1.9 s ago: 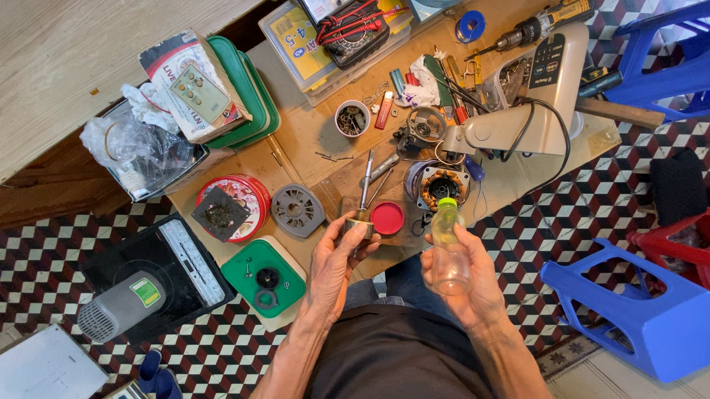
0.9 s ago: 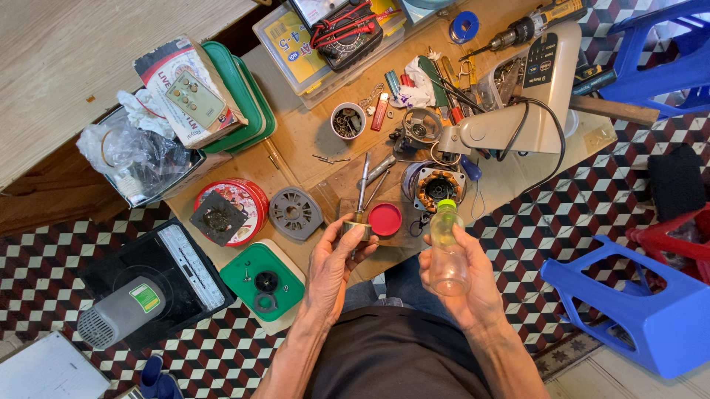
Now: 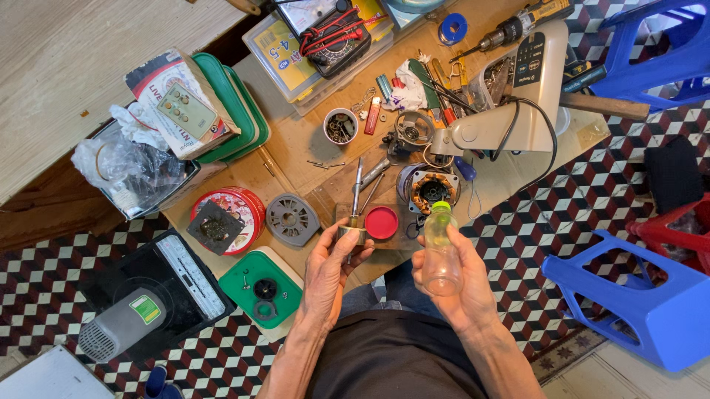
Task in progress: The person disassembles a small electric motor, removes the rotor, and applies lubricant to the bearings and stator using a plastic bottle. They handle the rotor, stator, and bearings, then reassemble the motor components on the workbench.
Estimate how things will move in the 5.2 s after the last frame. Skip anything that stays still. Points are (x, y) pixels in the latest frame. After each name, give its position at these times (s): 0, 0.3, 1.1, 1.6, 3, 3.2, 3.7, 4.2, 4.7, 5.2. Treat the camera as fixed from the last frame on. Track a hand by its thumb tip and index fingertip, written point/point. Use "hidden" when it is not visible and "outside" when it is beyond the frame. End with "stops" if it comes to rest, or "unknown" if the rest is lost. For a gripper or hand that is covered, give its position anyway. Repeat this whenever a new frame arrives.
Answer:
metal motor rotor with shaft: (353, 226) (354, 224) (354, 220) (349, 216) (345, 213) stops
left hand: (348, 233)/(351, 219) (348, 234)/(349, 221) (350, 230)/(353, 218) (344, 224)/(347, 213) stops

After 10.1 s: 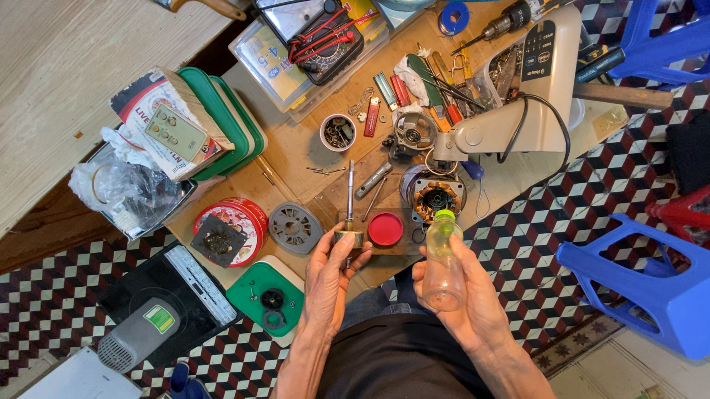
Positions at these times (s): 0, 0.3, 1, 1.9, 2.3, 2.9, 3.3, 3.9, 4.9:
metal motor rotor with shaft: (349, 227) (349, 227) (350, 228) (350, 227) (350, 228) (350, 228) (350, 228) (353, 224) (327, 212)
plastic oil bottle with green cap: (444, 262) (444, 262) (443, 263) (443, 263) (443, 264) (443, 264) (443, 264) (439, 266) (463, 286)
left hand: (345, 237)/(350, 224) (345, 237)/(350, 223) (346, 238)/(351, 223) (345, 238)/(350, 223) (345, 238)/(351, 225) (345, 239)/(351, 225) (345, 239)/(349, 225) (346, 237)/(347, 219) (331, 228)/(324, 216)
right hand: (461, 240)/(427, 249) (461, 240)/(426, 249) (460, 241)/(426, 250) (460, 241)/(426, 250) (461, 242)/(425, 251) (460, 242)/(426, 251) (461, 243)/(425, 251) (450, 248)/(426, 255) (461, 291)/(451, 268)

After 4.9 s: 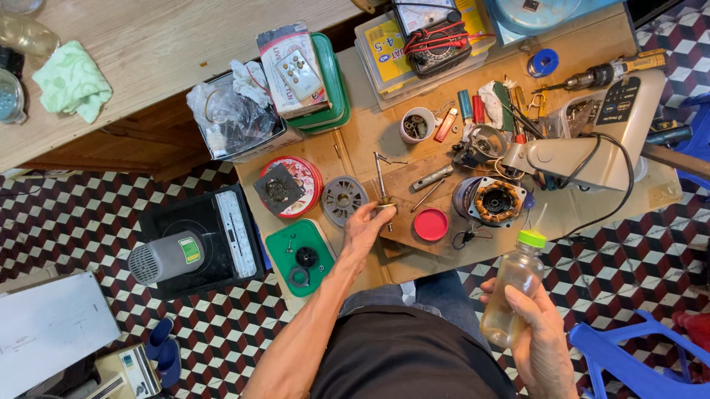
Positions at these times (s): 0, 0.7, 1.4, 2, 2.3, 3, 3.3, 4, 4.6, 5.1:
metal motor rotor with shaft: (385, 202) (402, 215) (403, 207) (403, 200) stops
plastic oil bottle with green cap: (514, 290) (522, 298) (615, 194) (657, 123) (642, 129) (613, 128) (613, 128) (608, 134) stops
round metal motor end cover: (487, 144) (487, 144) (487, 144) (497, 120) (496, 112) (553, 89) stops
left hand: (392, 211)/(384, 203) (417, 224)/(395, 219) (451, 155)/(434, 156) (478, 128)/(466, 143) (476, 116)/(467, 128) (529, 101)/(512, 106) (533, 101)/(512, 105) (535, 110)/(511, 109) stops
right hand: (514, 292)/(503, 274) (520, 301)/(512, 277) (609, 201)/(598, 175) (654, 133)/(638, 115) (637, 137)/(627, 118) (620, 136)/(615, 141) (621, 136)/(612, 139) (615, 140)/(614, 153) (614, 138)/(622, 158) (607, 137)/(617, 158)

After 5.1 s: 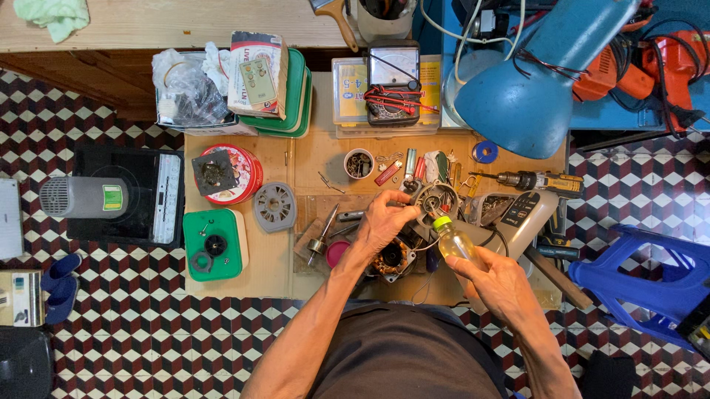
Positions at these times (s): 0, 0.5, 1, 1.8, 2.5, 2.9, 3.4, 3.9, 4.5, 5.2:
round metal motor end cover: (436, 203) (429, 201) (427, 202) (427, 203) (427, 205) (425, 203) (425, 204) (425, 207) stops
left hand: (416, 211)/(406, 199) (409, 209)/(401, 198) (405, 205)/(400, 197) (404, 208)/(400, 196) (405, 210)/(400, 198) (404, 209)/(399, 199) (404, 209)/(399, 199) (405, 213)/(400, 201) stops

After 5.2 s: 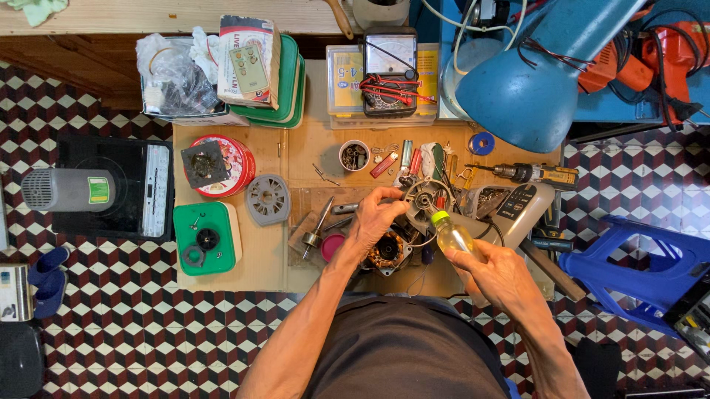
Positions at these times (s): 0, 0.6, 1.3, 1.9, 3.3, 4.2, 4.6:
right hand: (453, 253)/(463, 267) (456, 256)/(465, 267) (450, 259)/(464, 278) (447, 259)/(463, 281) (452, 261)/(463, 275) stops

